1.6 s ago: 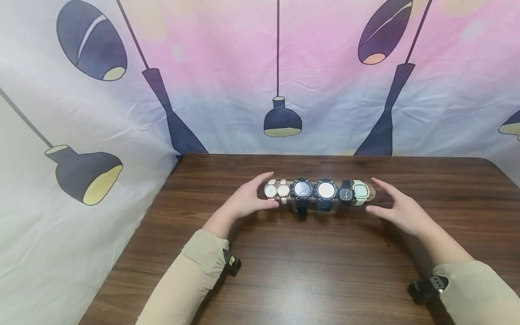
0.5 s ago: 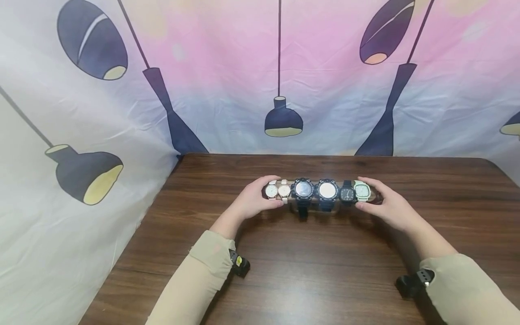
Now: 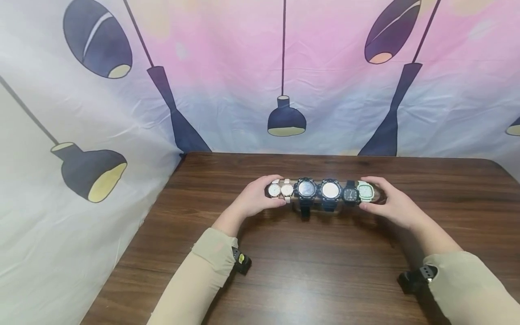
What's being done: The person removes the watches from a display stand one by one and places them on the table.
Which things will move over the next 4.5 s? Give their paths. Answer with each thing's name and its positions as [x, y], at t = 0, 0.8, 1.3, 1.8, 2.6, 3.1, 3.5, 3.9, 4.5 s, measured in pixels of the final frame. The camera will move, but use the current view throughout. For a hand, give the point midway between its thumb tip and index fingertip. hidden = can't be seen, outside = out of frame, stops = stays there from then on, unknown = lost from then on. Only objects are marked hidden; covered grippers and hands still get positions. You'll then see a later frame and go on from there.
pale green digital watch: [366, 192] [368, 192] [375, 194] [376, 194] [383, 198] [386, 204] [384, 212] [378, 219] [364, 224]
right hand: [356, 191] [355, 192] [362, 193] [364, 193] [373, 197] [379, 203] [377, 210] [373, 217] [359, 222]

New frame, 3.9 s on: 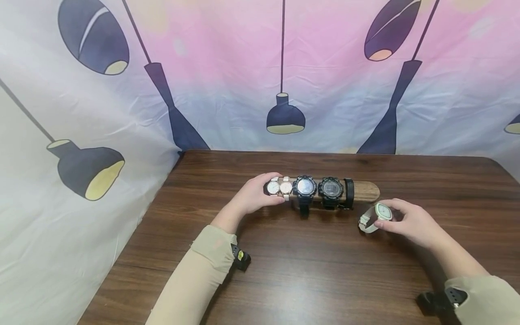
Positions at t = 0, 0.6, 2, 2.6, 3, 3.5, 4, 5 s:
pale green digital watch: [376, 217] [363, 222] [344, 237] stops
right hand: [372, 215] [358, 220] [346, 238] [347, 237] [349, 231] [358, 217] [363, 216] [349, 217]

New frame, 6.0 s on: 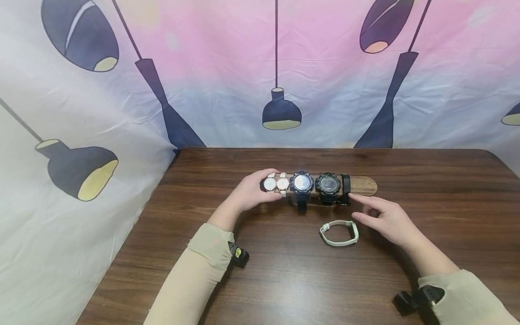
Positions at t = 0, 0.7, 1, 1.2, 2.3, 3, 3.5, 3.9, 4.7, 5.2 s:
slim black watch: [346, 189] [346, 189] [346, 189] [346, 189] [346, 189] [349, 190] [353, 190] [356, 190] [360, 190] [365, 189]
right hand: [346, 205] [348, 197] [343, 196] [342, 197] [339, 193] [340, 190] [344, 190] [347, 190] [350, 189] [356, 190]

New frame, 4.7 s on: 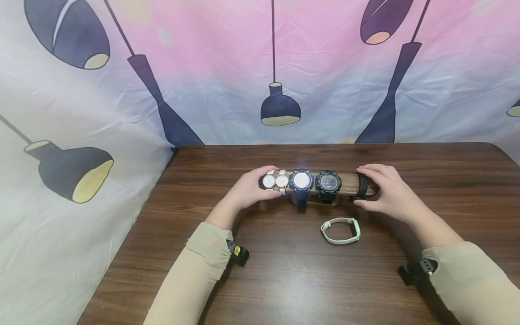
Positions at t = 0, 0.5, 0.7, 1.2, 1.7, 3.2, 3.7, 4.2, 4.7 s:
slim black watch: [362, 187] [366, 186] [370, 186] [377, 186] [384, 189] [384, 215] [382, 222] [386, 226] [389, 229]
right hand: [351, 187] [357, 187] [360, 187] [366, 187] [376, 189] [378, 215] [375, 222] [382, 224] [388, 227]

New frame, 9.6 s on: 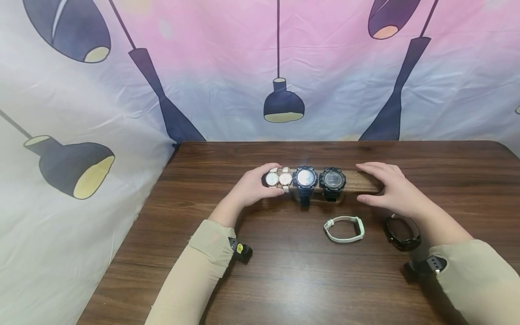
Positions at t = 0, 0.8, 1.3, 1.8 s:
right hand: [352, 182] [340, 182] [334, 181] [331, 181]

